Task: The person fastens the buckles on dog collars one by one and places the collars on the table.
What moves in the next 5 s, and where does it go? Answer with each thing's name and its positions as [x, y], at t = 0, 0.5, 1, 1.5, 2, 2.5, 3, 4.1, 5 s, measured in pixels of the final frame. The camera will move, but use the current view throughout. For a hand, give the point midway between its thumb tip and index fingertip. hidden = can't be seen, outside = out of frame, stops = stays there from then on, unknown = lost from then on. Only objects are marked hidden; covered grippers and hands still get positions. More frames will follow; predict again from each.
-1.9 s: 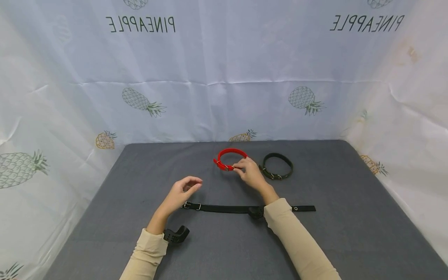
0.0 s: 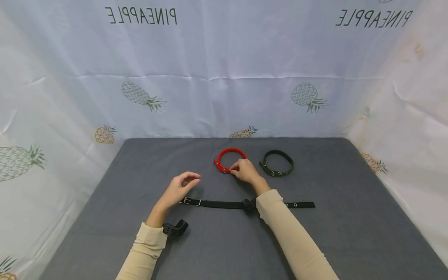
left hand: [198, 182] [194, 180] [191, 181] [187, 183] [187, 189] [187, 195] [188, 200] [185, 205] [184, 200]
right hand: [230, 172] [232, 170] [243, 172] [261, 178] [279, 187] [297, 195] [308, 203] [305, 203] [304, 202]

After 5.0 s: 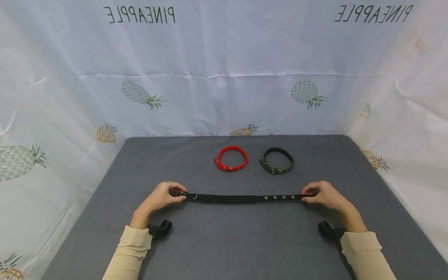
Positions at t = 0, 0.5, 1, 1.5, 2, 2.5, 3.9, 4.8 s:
black dog collar: [242, 199] [244, 187] [244, 170] [243, 161] [243, 163] [242, 175] [237, 184] [241, 181]
left hand: [184, 198] [183, 187] [182, 178] [186, 171] [194, 162] [205, 164] [219, 158] [229, 163]
right hand: [304, 200] [308, 185] [310, 174] [307, 161] [298, 155] [280, 158] [252, 166] [244, 171]

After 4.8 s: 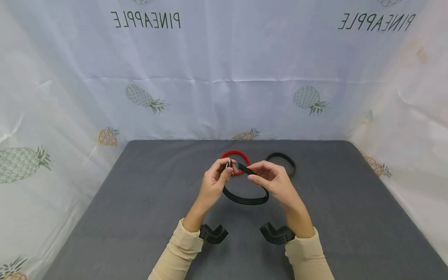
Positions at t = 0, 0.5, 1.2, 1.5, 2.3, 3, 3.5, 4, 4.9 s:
left hand: [234, 167] [240, 173] [246, 179] [244, 175] [243, 173] [242, 172] [240, 170] [235, 166] [240, 173]

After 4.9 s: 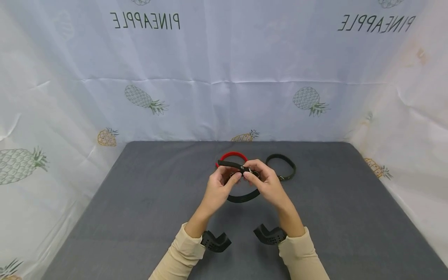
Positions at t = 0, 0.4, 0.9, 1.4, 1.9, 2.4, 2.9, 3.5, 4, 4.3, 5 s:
right hand: [244, 172] [242, 171] [241, 173] [243, 172] [243, 173] [241, 174] [243, 173] [248, 172] [255, 167] [250, 168] [250, 175]

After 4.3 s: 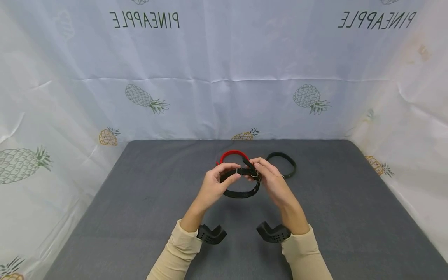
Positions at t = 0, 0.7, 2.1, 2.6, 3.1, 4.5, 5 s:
right hand: [250, 166] [250, 173] [247, 176] [248, 172] [250, 173] stops

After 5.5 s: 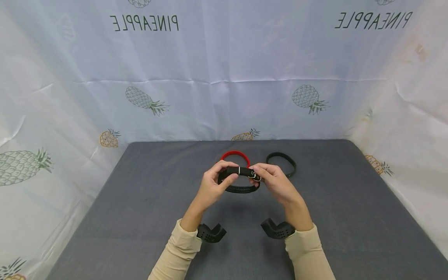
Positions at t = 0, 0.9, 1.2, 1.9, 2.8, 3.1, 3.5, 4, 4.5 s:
black dog collar: [239, 180] [235, 180] [235, 181] [231, 178] [215, 173] [211, 167] [204, 163] [199, 167] [196, 166]
left hand: [238, 173] [229, 173] [229, 174] [213, 173] [184, 189] [180, 193] [178, 192] [179, 192] [184, 191]
right hand: [251, 173] [253, 177] [252, 179] [245, 179] [222, 183] [216, 178] [204, 175] [196, 177] [191, 177]

